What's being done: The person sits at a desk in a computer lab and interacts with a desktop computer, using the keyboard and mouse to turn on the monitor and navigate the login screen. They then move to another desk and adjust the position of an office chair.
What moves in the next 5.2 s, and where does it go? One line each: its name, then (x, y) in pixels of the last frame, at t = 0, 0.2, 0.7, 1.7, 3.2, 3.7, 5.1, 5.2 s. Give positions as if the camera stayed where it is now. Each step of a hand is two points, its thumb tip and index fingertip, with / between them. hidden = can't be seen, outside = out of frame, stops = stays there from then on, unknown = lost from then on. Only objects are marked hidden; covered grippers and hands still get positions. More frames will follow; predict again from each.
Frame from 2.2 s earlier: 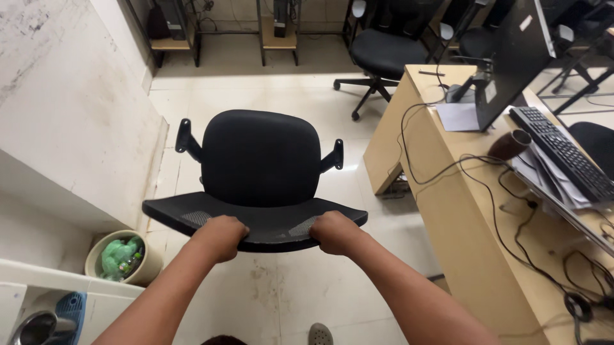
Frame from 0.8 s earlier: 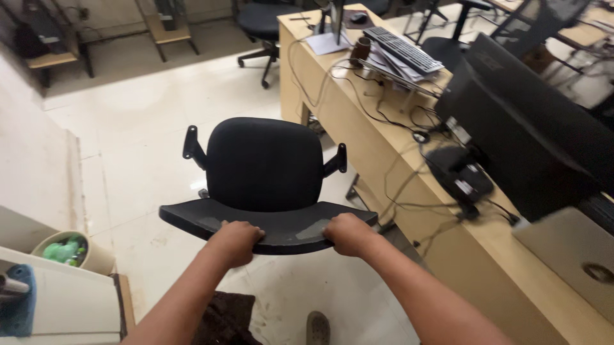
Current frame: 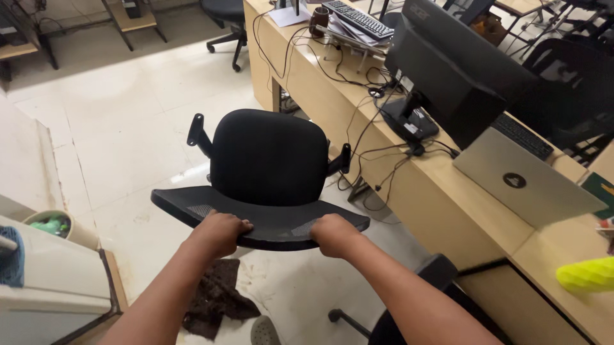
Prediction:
black office chair without armrest pads: (266, 188) (276, 204) (277, 223) (284, 220) stops
black office chair with padded armrests: (436, 316) (436, 316) (436, 316) outside outside outside outside outside
left hand: (226, 235)/(253, 227) (235, 265)/(257, 243) (272, 295)/(283, 250) outside outside outside outside outside
right hand: (329, 239)/(322, 244) (334, 264)/(329, 269) (350, 295)/(350, 254) outside outside outside outside outside

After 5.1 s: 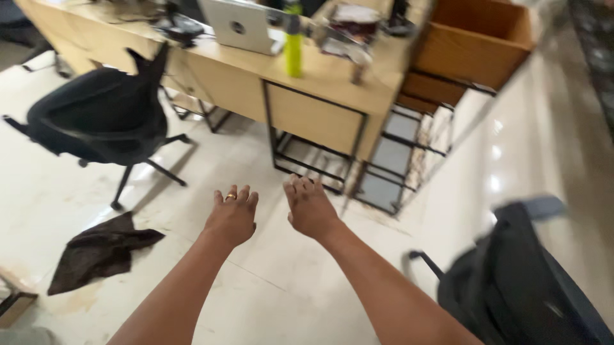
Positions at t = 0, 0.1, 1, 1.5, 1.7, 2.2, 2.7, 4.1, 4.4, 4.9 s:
black office chair without armrest pads: (106, 117) (106, 117) (106, 117) (154, 122) (158, 121) (165, 131) (175, 144) (206, 223) (216, 252) (236, 299)
left hand: (251, 223)/(252, 192) (232, 219)/(231, 187) (177, 148)/(174, 126) (178, 149)/(178, 144) (180, 152)/(183, 151) (187, 162)/(192, 164) (203, 177)/(205, 179) (195, 310)/(207, 302) outside outside
right hand: (293, 213)/(290, 182) (272, 204)/(267, 175) (224, 121)/(210, 105) (228, 116)/(216, 108) (222, 114)/(220, 113) (226, 126)/(222, 127) (239, 137)/(238, 135) (276, 248)/(261, 247) (297, 274)/(286, 276) (318, 342)/(298, 336)

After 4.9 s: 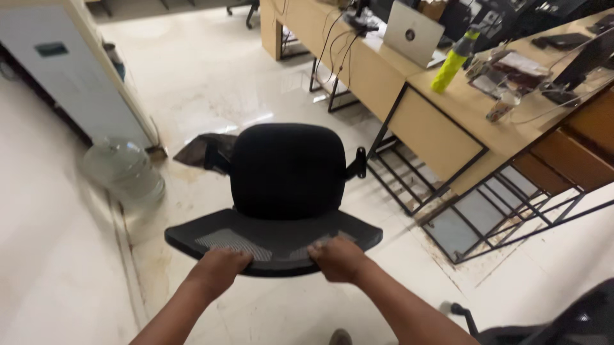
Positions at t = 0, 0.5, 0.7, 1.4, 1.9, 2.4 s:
black office chair without armrest pads: (285, 198) (290, 206) (283, 208) (235, 265) (187, 312) (197, 334)
left hand: (235, 261)/(244, 262) (230, 270)/(235, 269) (238, 275)/(239, 283) outside outside outside/(207, 316)
right hand: (326, 259)/(314, 249) (309, 270)/(303, 265) (312, 275)/(302, 272) outside outside outside/(248, 316)

